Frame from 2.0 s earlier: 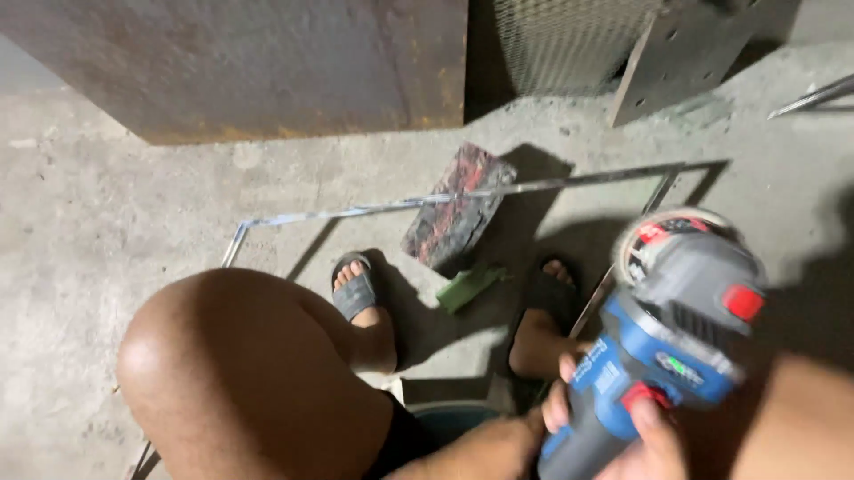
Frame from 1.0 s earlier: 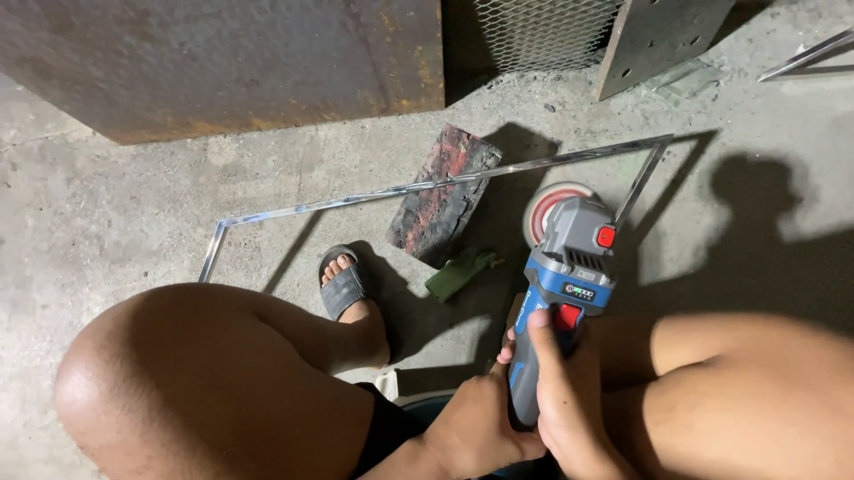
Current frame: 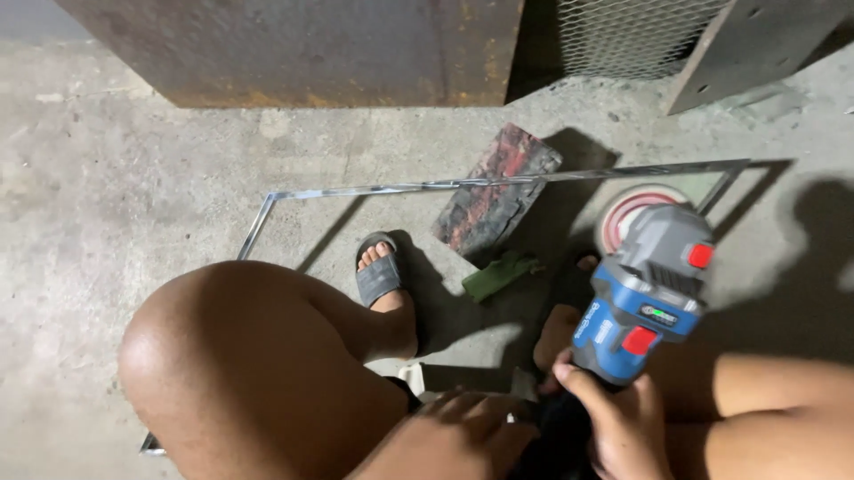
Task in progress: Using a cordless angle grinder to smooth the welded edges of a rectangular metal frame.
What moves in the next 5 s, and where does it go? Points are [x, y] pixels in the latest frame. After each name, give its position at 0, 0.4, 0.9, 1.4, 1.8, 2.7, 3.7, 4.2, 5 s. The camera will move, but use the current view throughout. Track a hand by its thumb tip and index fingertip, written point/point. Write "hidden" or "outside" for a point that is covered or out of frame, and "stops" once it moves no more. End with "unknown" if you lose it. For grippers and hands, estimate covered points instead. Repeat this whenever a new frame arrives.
blue and grey cordless angle grinder: [630, 333] [641, 335] [678, 335] [637, 287] [572, 248] [570, 241] [574, 248] [586, 241] [566, 233]
rectangular shiny metal frame: [507, 180] [507, 180] [536, 187] [607, 180] [653, 177] [648, 180] [651, 176] stops
left hand: [500, 446]/[528, 413] [179, 189]/[176, 186] [267, 253]/[256, 274] [366, 255]/[353, 273] [405, 257]/[395, 263] [404, 255]/[411, 263] [403, 253]/[411, 262] [402, 254]/[408, 265] [399, 263]/[402, 272]
right hand: [560, 363]/[564, 369] [563, 370]/[573, 377] [625, 344]/[593, 371] [571, 330]/[595, 288] [537, 272]/[565, 249] [546, 261]/[569, 252] [547, 275]/[572, 266] [550, 269]/[576, 259] [539, 258]/[554, 248]

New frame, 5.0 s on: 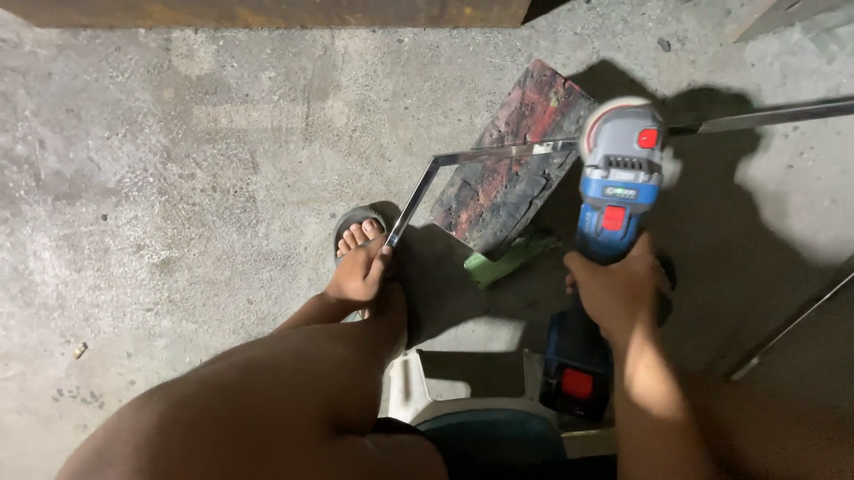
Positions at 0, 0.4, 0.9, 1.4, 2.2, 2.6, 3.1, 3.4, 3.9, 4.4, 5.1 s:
blue and grey cordless angle grinder: [610, 229] [627, 226] [620, 228] [614, 226] [615, 227] [584, 230] [602, 227] [583, 227] [631, 224] [641, 222] [603, 226]
left hand: [386, 250]/[391, 258] [386, 251]/[377, 270] stops
right hand: [573, 262]/[592, 246] [592, 262]/[617, 245] [593, 264]/[611, 252] [586, 265]/[606, 248] [585, 264]/[603, 247] [569, 268]/[576, 258] [575, 264]/[596, 248] [567, 264]/[587, 245] [600, 259]/[625, 242] [609, 255]/[631, 238] [584, 270]/[604, 247]

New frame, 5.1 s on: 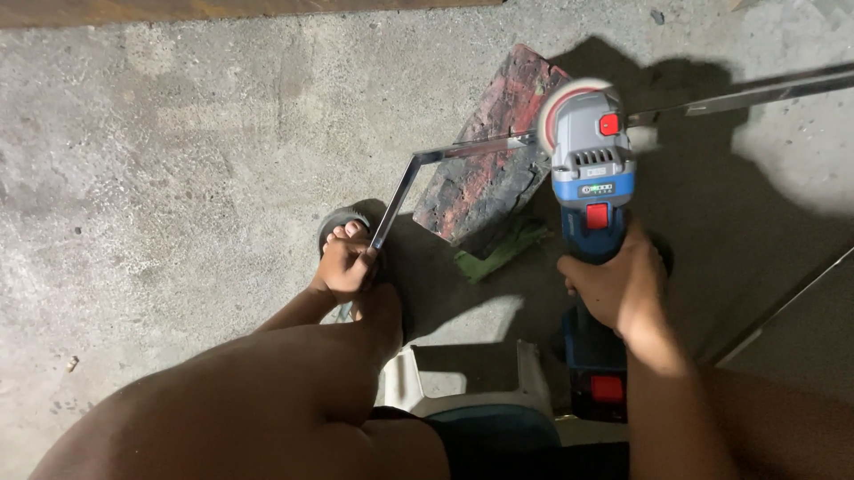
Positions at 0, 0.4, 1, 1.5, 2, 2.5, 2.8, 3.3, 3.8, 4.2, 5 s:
blue and grey cordless angle grinder: [595, 224] [598, 221] [572, 222] [523, 231] [494, 237] [479, 243] [527, 236] [526, 241] [507, 240] [485, 249] [537, 235]
rectangular shiny metal frame: [694, 108] [691, 108] [689, 108] [685, 107] [686, 108] [681, 109] [686, 110] [685, 110] [681, 111] [679, 116] [694, 111]
right hand: [576, 271]/[597, 245] [570, 262]/[591, 243] [535, 267]/[558, 242] [507, 274]/[535, 241] [481, 276]/[508, 240] [467, 280]/[496, 246] [500, 277]/[524, 245] [497, 282]/[528, 249] [489, 277]/[518, 243] [469, 283]/[500, 243] [513, 272]/[542, 241]

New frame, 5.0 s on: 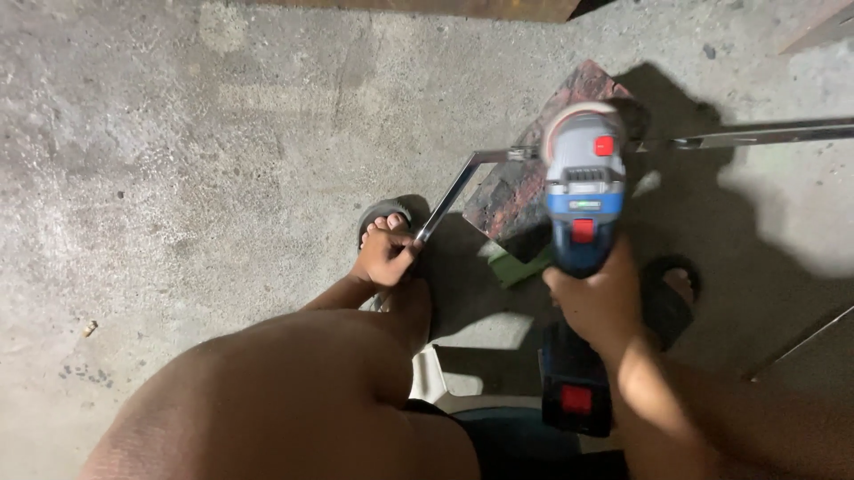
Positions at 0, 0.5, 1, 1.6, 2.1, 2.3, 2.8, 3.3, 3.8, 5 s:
blue and grey cordless angle grinder: [583, 240] [580, 242] [587, 243] [586, 242] [570, 244] [594, 241] [576, 245] [546, 245] [541, 247] [559, 252]
rectangular shiny metal frame: [745, 137] [757, 136] [761, 138] [755, 138] [756, 139] [759, 142] [769, 143] [760, 139] [754, 137] [750, 141]
left hand: [418, 243]/[408, 260] [417, 246]/[417, 248] [416, 255]/[411, 265] [416, 252]/[413, 257] [417, 253]/[413, 255] [426, 259]/[418, 262] stops
right hand: [557, 273]/[586, 246] [560, 273]/[587, 250] [565, 277]/[598, 254] [561, 276]/[587, 251] [550, 279]/[578, 251] [569, 276]/[595, 255] [555, 277]/[587, 252] [528, 280]/[558, 249] [525, 283]/[557, 248] [535, 288]/[565, 253]

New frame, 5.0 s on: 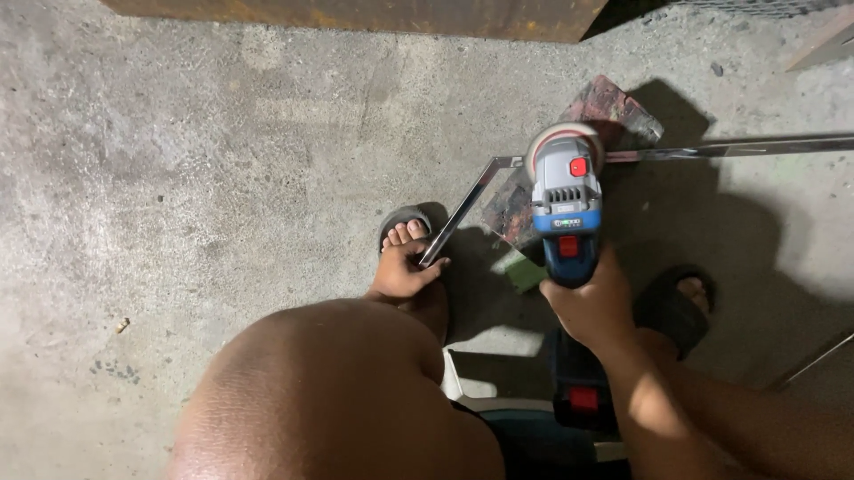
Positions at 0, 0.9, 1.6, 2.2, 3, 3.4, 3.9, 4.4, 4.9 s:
blue and grey cordless angle grinder: [570, 253] [563, 255] [563, 268] [552, 250] [542, 245] [574, 241] [582, 243] [552, 245] [628, 244]
right hand: [547, 287]/[576, 255] [545, 286]/[573, 254] [545, 301]/[578, 266] [541, 281]/[567, 253] [530, 280]/[555, 247] [552, 279]/[580, 248] [556, 279]/[584, 255] [541, 276]/[571, 248] [595, 279]/[609, 264]

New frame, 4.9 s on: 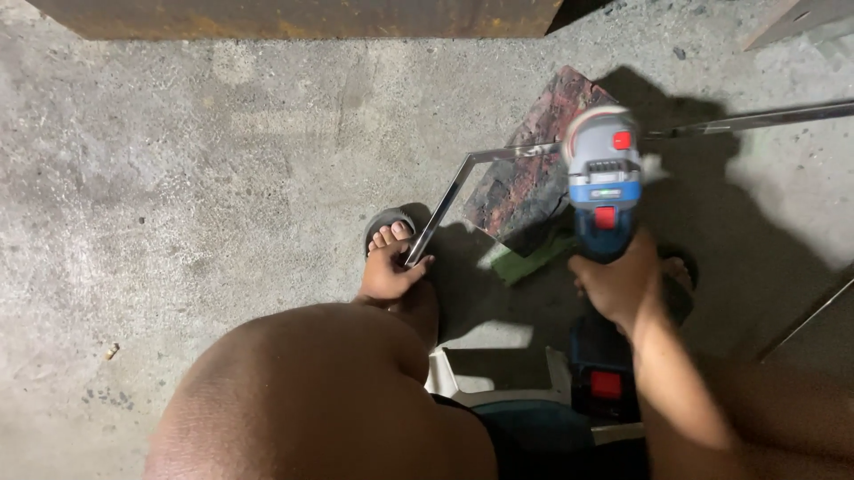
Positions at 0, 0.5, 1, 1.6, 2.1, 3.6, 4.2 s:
blue and grey cordless angle grinder: [604, 229] [624, 228] [631, 223] [621, 228] [603, 229] [633, 230] [618, 235]
right hand: [576, 265]/[589, 250] [598, 264]/[625, 247] [606, 260]/[628, 245] [595, 262]/[615, 244] [575, 264]/[591, 242] [612, 265]/[631, 247] [609, 267]/[628, 247]

